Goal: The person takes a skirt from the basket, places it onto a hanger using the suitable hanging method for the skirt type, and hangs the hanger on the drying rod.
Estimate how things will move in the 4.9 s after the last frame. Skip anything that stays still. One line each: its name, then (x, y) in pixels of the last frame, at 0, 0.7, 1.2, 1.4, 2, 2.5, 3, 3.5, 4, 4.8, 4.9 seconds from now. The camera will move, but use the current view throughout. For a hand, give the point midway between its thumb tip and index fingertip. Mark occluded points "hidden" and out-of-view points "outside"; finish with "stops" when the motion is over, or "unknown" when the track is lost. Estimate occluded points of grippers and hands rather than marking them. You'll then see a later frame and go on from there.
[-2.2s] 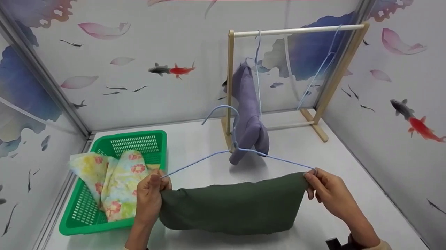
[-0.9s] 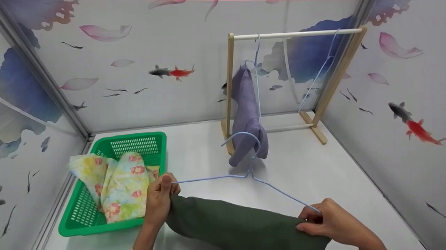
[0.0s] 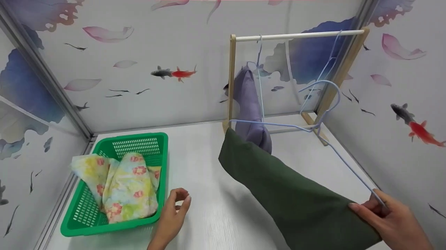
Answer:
dark green skirt: (296, 198) (303, 174) (329, 157) (337, 144) (335, 154) (316, 154) (306, 154) (296, 127) (287, 114) (278, 116) (279, 116)
light blue wire hanger: (315, 131) (365, 110) (427, 91) (424, 60) (385, 81) (333, 82) (322, 88) (309, 62) (299, 53) (291, 65) (291, 65)
left hand: (193, 192) (202, 199) (204, 202) (203, 202) (203, 204) (203, 205) (202, 206) (202, 206) (202, 206) (210, 201) (210, 202)
right hand: (357, 205) (386, 186) (427, 182) outside (410, 165) (370, 148) (354, 146) (335, 115) (318, 97) (303, 109) (303, 110)

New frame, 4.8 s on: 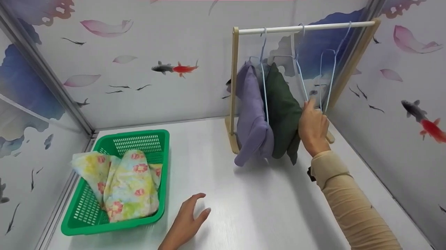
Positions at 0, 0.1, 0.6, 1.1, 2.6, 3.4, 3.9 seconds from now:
left hand: (212, 201) (212, 201) (212, 201) (211, 202) (207, 202) (157, 160) (145, 168)
right hand: (308, 106) (308, 107) (309, 110) (315, 112) (277, 190) (277, 197) (280, 201)

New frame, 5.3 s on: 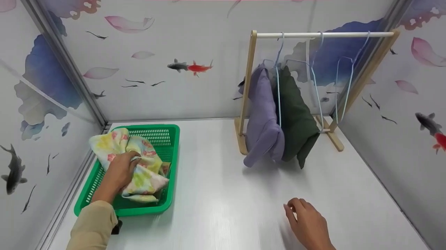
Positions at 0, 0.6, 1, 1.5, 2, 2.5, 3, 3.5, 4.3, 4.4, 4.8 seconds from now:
yellow floral skirt: (136, 165) (148, 151) (159, 146) (181, 142) (214, 179) (238, 200) (239, 211) (256, 201) (263, 194) (266, 191) (258, 188)
left hand: (145, 159) (145, 133) (153, 126) (173, 131) (201, 160) (234, 190) (241, 190) (239, 180) (254, 201) (241, 188) (206, 158)
right hand: (288, 207) (290, 205) (292, 199) (292, 176) (279, 167) (264, 173) (264, 182) (282, 157) (293, 155) (301, 154) (312, 155)

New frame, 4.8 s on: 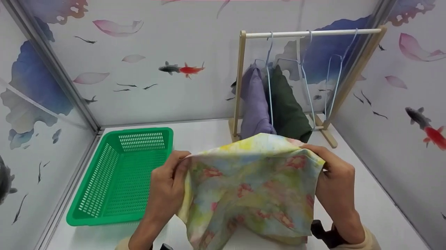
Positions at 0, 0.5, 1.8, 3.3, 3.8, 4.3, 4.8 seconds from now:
yellow floral skirt: (249, 189) (244, 196) (241, 212) (258, 204) (255, 216) (236, 199) (239, 209)
left hand: (196, 160) (197, 160) (236, 178) (179, 180) (155, 173) (190, 148) (214, 187)
right hand: (303, 153) (298, 158) (255, 183) (345, 167) (359, 193) (293, 162) (276, 170)

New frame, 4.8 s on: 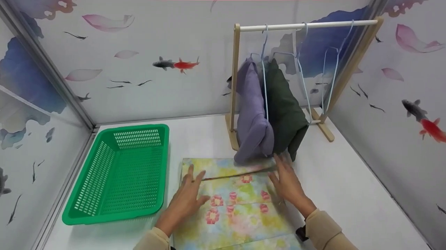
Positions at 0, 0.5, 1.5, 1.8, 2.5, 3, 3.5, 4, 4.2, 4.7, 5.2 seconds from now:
yellow floral skirt: (236, 205) (233, 204) (227, 200) stops
left hand: (211, 183) (216, 205) (208, 185) unknown
right hand: (273, 165) (258, 192) (255, 176) (257, 179) unknown

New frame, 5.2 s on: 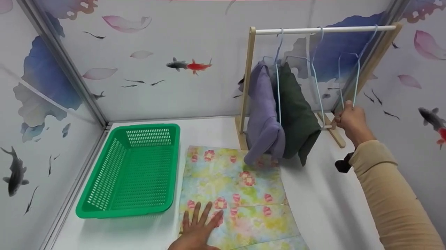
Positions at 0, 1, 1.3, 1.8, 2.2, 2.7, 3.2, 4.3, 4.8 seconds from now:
light blue wire hanger: (352, 68) (368, 71) (371, 82) (358, 109) (320, 130) (299, 163) (295, 179) (300, 194) (300, 195)
right hand: (346, 108) (350, 123) (348, 141) (345, 171) (326, 184) (312, 200) (313, 227) outside outside

